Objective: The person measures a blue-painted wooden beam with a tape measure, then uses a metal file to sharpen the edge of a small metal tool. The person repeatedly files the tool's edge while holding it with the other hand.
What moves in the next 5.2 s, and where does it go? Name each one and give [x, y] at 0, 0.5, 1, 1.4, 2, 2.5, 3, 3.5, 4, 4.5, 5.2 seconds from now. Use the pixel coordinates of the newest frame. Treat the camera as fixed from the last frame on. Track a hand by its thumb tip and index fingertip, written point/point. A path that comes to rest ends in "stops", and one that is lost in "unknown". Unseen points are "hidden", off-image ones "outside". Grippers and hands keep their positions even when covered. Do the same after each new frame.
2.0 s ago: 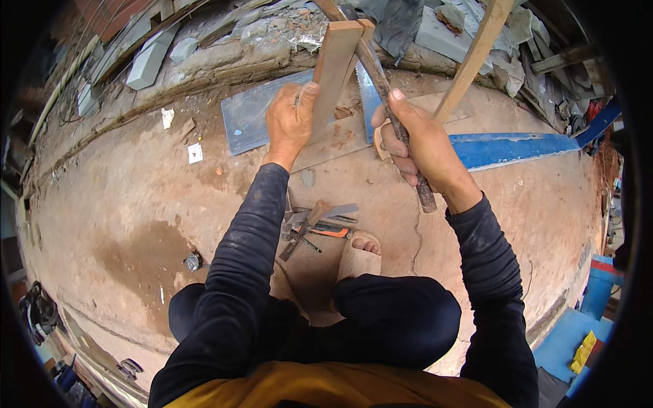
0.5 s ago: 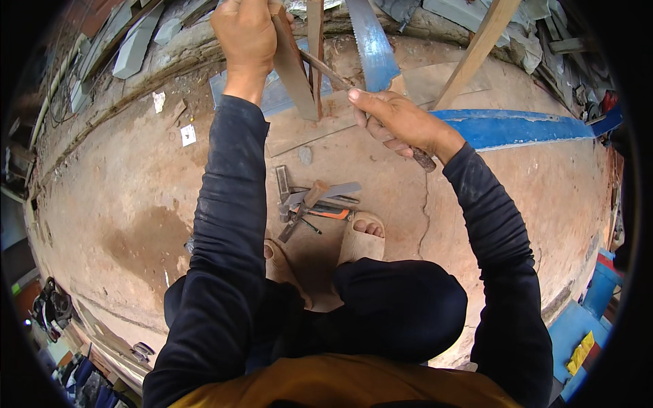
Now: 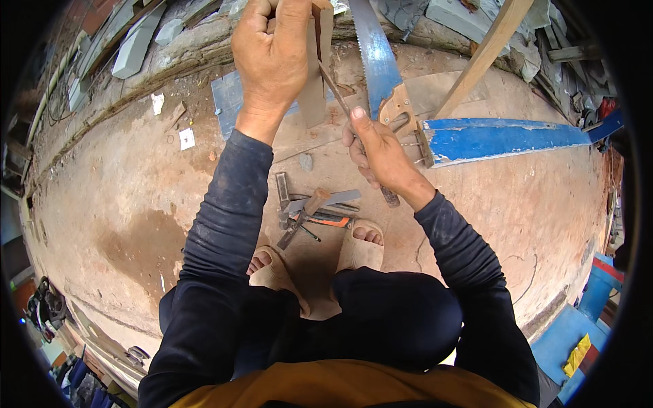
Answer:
flat wooden plank: [310, 82] [262, 99] [256, 97] [223, 106] [249, 87] [286, 99] [299, 108] [238, 33] [285, 124] [257, 106] [258, 125]
rusty machete: [337, 95] [308, 119] [293, 126] [279, 125] [378, 72] [313, 6] outside [477, 55] [336, 66] [321, 39] [274, 118]
long reddish wood strip: [325, 41] [288, 63] [289, 73] [263, 78] [387, 75] outside [335, 37] outside [213, 19] stops
left hand: outside/[296, 1] [240, 23]/outside [255, 77]/[226, 65] [184, 90]/[171, 84] [216, 57]/[204, 44] [311, 71]/[287, 49] [344, 73]/[327, 57] outside [250, 82]/[241, 67] [227, 81]/[221, 62] [233, 133]/[213, 110]
right hand: [356, 105]/[352, 145] [323, 135]/[332, 164] [298, 148]/[295, 177] [287, 135]/[288, 159] [396, 124]/[376, 150] [377, 84]/[357, 126] [406, 72]/[369, 115] [468, 153]/[421, 164] [367, 168]/[354, 181] [362, 156]/[338, 170] [315, 170]/[314, 203]

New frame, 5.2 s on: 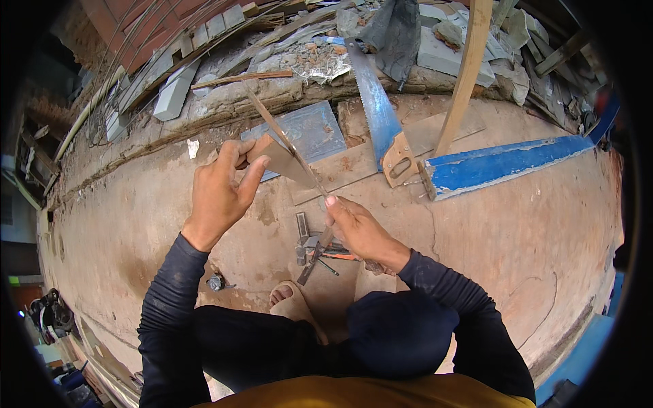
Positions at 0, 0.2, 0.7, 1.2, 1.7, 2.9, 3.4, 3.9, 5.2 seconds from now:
flat wooden plank: [284, 163] [280, 164] [275, 164] [283, 163] [336, 133] [333, 125] [331, 129] stops
rusty machete: [296, 155] [336, 113] [290, 158] [296, 137] [390, 130] [356, 149] [377, 127] [437, 128] [366, 180]
left hand: [267, 163]/[253, 146] [260, 168]/[244, 152] [259, 167]/[245, 151] [267, 164]/[252, 149] [324, 117]/[311, 101] [320, 120]/[309, 102] [317, 125]/[305, 105] [321, 125]/[309, 105] [319, 124]/[312, 100]
right hand: [327, 192]/[328, 223] [349, 189]/[337, 214] [331, 192]/[332, 228] [340, 185]/[339, 220] [416, 175]/[398, 208] [377, 174]/[377, 214] [403, 174]/[395, 209] [403, 178]/[393, 215] [377, 191]/[384, 222]

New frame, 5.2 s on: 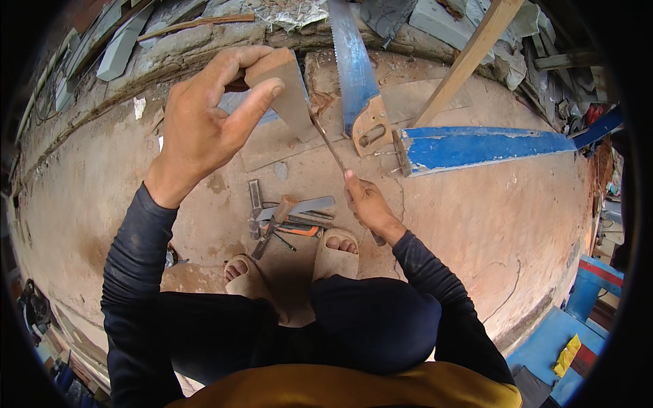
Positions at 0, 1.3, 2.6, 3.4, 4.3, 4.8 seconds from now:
flat wooden plank: [289, 96] [279, 93] [243, 108] [245, 104] [239, 100] [240, 100]
rusty machete: [332, 151] [330, 138] [315, 145] [317, 122] [318, 147] [324, 140]
left hand: [274, 88]/[267, 52] [265, 75]/[255, 42] [220, 108]/[209, 81] [221, 98]/[211, 69] [209, 87]/[201, 62] [202, 80]/[194, 55]

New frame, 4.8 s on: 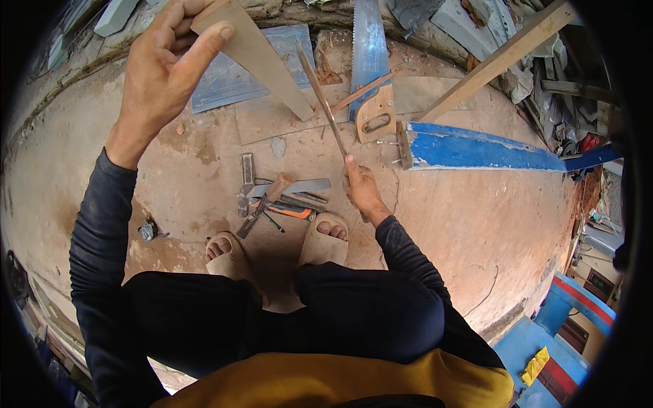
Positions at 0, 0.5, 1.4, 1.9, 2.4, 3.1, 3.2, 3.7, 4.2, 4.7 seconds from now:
flat wooden plank: [260, 61] [257, 65] [366, 113] [369, 121] [368, 127] [358, 132] [359, 131] [360, 131] [371, 130] [365, 125]
rusty machete: [331, 120] [331, 141] [338, 167] stops
thin wood sliver: [359, 94] [359, 94] [359, 94] [359, 94] [359, 94] [332, 85] [294, 87] [258, 124] stops
blue hand saw with wooden handle: [369, 61] [369, 61] [369, 61] [369, 61] [369, 61] [342, 42] [319, 33] [311, 26] [304, 35] [304, 35]
left hand: [222, 31]/[216, 5] [208, 41]/[202, 21] [288, 104]/[289, 106] [305, 114]/[300, 120] [310, 121]/[300, 128] [322, 46]/[316, 56] [300, 34]/[296, 44] [310, 71]/[309, 47] [377, 137]/[386, 118] [365, 109]/[366, 97]
right hand: [348, 162]/[349, 188] [343, 164]/[343, 189] [438, 145]/[439, 142] [431, 127]/[432, 131] stops

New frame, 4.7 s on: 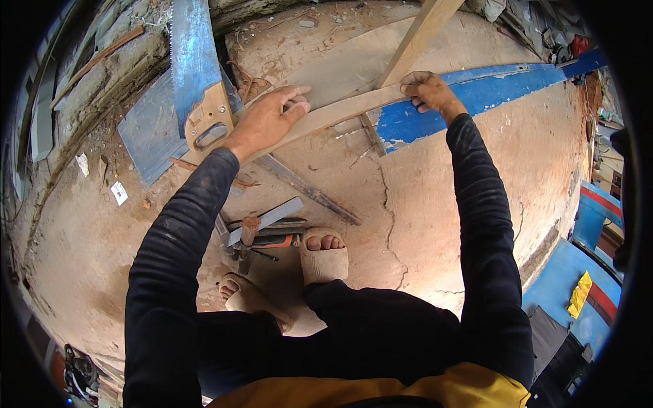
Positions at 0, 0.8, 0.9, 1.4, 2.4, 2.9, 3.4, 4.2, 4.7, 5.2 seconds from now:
flat wooden plank: [318, 119] [284, 130] [284, 134] [255, 143] [343, 109] [97, 197] [68, 225] [87, 243] [99, 192] [110, 175]
rusty machete: [304, 187] [304, 187] [304, 187] [304, 187] [304, 187] [304, 187] [299, 166] [292, 196] [283, 236] [266, 230]
blue hand saw with wooden handle: [196, 66] [196, 66] [196, 66] [196, 66] [196, 66] [196, 66] [196, 66] [234, 90] [493, 169] [470, 164]
left hand: [304, 109]/[303, 90] [214, 187]/[200, 167] [219, 182]/[206, 162] [186, 170]/[171, 149] [276, 139]/[271, 124] [35, 215]/[34, 178] [23, 234]/[21, 209] [41, 279]/[29, 248] [35, 221]/[28, 180] [48, 179]/[45, 137]
right hand: [403, 89]/[402, 87] [369, 97]/[382, 81] [369, 106]/[378, 80] [338, 150]/[343, 127] [311, 119]/[308, 120] [312, 197]/[323, 179] [347, 194]/[358, 183] [283, 170]/[292, 155] [464, 185]/[458, 189] [362, 192]/[370, 176]

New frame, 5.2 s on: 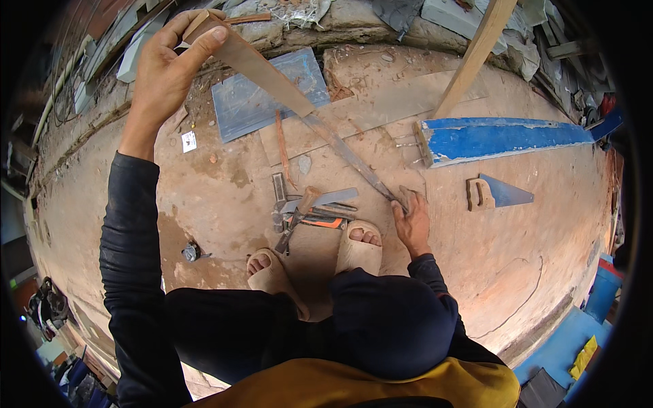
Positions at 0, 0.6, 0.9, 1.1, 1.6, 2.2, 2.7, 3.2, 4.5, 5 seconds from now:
flat wooden plank: [260, 71] [272, 79] [270, 74] [277, 81] [283, 93] [280, 88] [274, 84] [276, 83] [273, 80] [273, 73]
rusty machete: [352, 158] [334, 199] [346, 186] [329, 126] [307, 90] [317, 111] [331, 112] [333, 87] [335, 99] [335, 130]
left hand: [222, 37]/[218, 22] [247, 26]/[238, 11] [256, 26]/[242, 6] [268, 51]/[252, 24] [273, 82]/[256, 55] [270, 79]/[253, 54] [257, 70]/[238, 47] [263, 68]/[243, 43] [249, 53]/[230, 29] [254, 47]/[233, 22]
right hand: [406, 202]/[414, 191] [394, 228]/[405, 228] [391, 228]/[389, 235] [363, 185]/[361, 201] [341, 156]/[343, 172] [350, 159]/[346, 176] [353, 164]/[352, 185] [352, 155]/[352, 176] [363, 162]/[360, 182] [360, 167]/[362, 193]

